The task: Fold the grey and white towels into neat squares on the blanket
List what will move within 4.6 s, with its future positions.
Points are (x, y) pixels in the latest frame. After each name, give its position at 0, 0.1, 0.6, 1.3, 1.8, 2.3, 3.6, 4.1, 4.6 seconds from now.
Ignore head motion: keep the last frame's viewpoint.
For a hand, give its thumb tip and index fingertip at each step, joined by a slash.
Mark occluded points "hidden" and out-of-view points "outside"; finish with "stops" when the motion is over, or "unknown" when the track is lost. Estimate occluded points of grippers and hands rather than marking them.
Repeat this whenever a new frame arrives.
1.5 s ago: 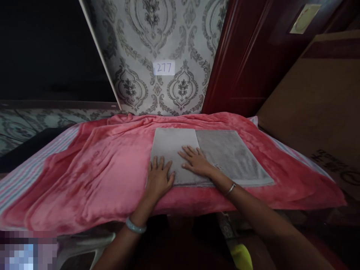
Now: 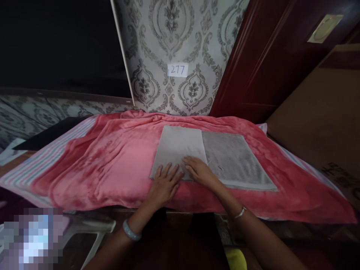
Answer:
left hand: (177, 184)/(184, 173) (177, 184)/(184, 174) (177, 184)/(184, 176) (169, 174)/(171, 163) (169, 175)/(171, 163) (168, 175)/(171, 163) (164, 171)/(166, 167) (162, 169)/(164, 161) (167, 173)/(174, 163)
right hand: (185, 167)/(179, 160) (180, 162)/(174, 153) (193, 152)/(194, 143) (187, 142)/(187, 136) (168, 143)/(166, 135) (172, 135)/(172, 129) (183, 162)/(182, 152) (173, 171)/(170, 160) (158, 190)/(156, 176)

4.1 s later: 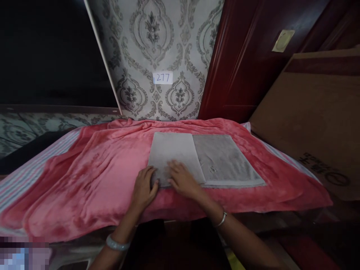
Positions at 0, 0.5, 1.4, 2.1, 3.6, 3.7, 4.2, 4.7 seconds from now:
grey towel: (199, 159) (199, 159) (199, 159) (199, 159) (190, 159) (184, 158) (178, 158) (182, 160)
left hand: (155, 179)/(157, 170) (161, 182)/(167, 170) (167, 147)/(169, 140) (169, 140)/(167, 133) (181, 156)/(184, 151) (168, 146)/(174, 142) (168, 147)/(169, 141) (174, 147)/(170, 147)
right hand: (168, 180)/(163, 168) (153, 202)/(150, 187) (152, 200)/(146, 183) (152, 198)/(147, 181) (224, 140)/(221, 141) (201, 139)/(198, 136) (186, 154)/(181, 151) (214, 161)/(211, 159)

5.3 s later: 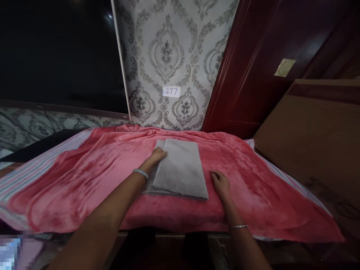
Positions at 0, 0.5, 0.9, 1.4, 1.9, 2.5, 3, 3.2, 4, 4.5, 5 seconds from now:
left hand: (167, 154)/(164, 154) (168, 158)/(164, 161) (166, 159)/(164, 160) (165, 163)/(163, 159) (177, 171)/(176, 157) (178, 176)/(175, 161) (175, 156)/(176, 152) (177, 147)/(178, 141) (178, 150)/(173, 143) (179, 151)/(175, 145) (179, 157)/(175, 149)
right hand: (213, 174)/(209, 172) (214, 175)/(210, 173) (215, 175)/(211, 173) (215, 175)/(211, 173) (206, 165)/(206, 159) (184, 157)/(187, 148) (185, 147)/(184, 144) (185, 144)/(185, 139) (182, 148)/(184, 143) stops

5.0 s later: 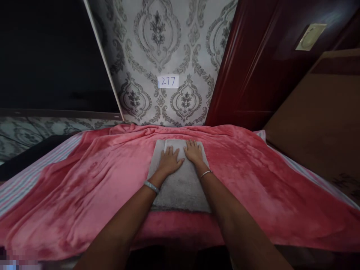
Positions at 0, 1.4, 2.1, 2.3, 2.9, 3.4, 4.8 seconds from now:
left hand: (183, 159)/(178, 150) (177, 181)/(178, 169) (147, 203)/(152, 192) (147, 211)/(154, 192) (149, 208)/(153, 193) (148, 204)/(153, 196) (149, 203)/(151, 188)
right hand: (185, 148)/(187, 142) (194, 178)/(192, 168) (216, 213)/(211, 192) (218, 210)/(212, 192) (222, 212)/(214, 193) (221, 208)/(215, 193) (220, 209)/(217, 189)

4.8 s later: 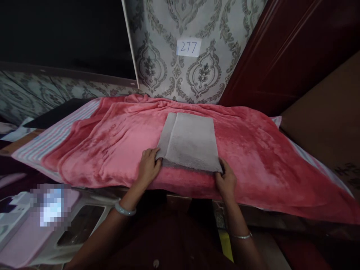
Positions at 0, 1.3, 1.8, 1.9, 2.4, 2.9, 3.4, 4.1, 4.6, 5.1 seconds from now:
left hand: (158, 159)/(160, 148) (154, 161)/(162, 148) (153, 160)/(162, 147) (153, 160)/(162, 147) (152, 160)/(162, 147) (154, 160)/(160, 146) (152, 160)/(162, 147) (152, 160)/(162, 147) (153, 159)/(160, 146) (192, 162)/(194, 149)
right hand: (217, 172)/(218, 157) (218, 174)/(214, 155) (219, 173)/(213, 154) (219, 173)/(213, 154) (220, 172)/(214, 154) (219, 172)/(216, 155) (220, 175)/(215, 156) (220, 174)/(215, 156) (222, 172)/(218, 161) (203, 159)/(202, 148)

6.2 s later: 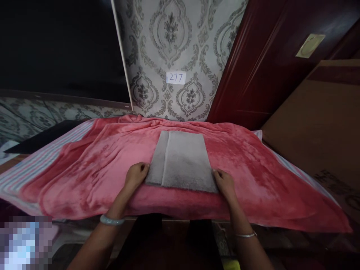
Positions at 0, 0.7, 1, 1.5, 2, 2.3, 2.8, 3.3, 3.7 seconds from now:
left hand: (148, 164)/(149, 168) (158, 167)/(154, 173) (157, 166)/(152, 173) (155, 164)/(151, 173) (155, 163)/(151, 171) (155, 163)/(151, 170) (164, 174)/(165, 163) (168, 181)/(170, 167) (169, 183)/(173, 170)
right hand: (213, 169)/(209, 172) (208, 171)/(210, 179) (210, 171)/(210, 176) (211, 171)/(211, 177) (210, 171)/(209, 175) (212, 171)/(210, 173) (192, 179)/(192, 166) (184, 179)/(182, 166) (183, 178)/(180, 167)

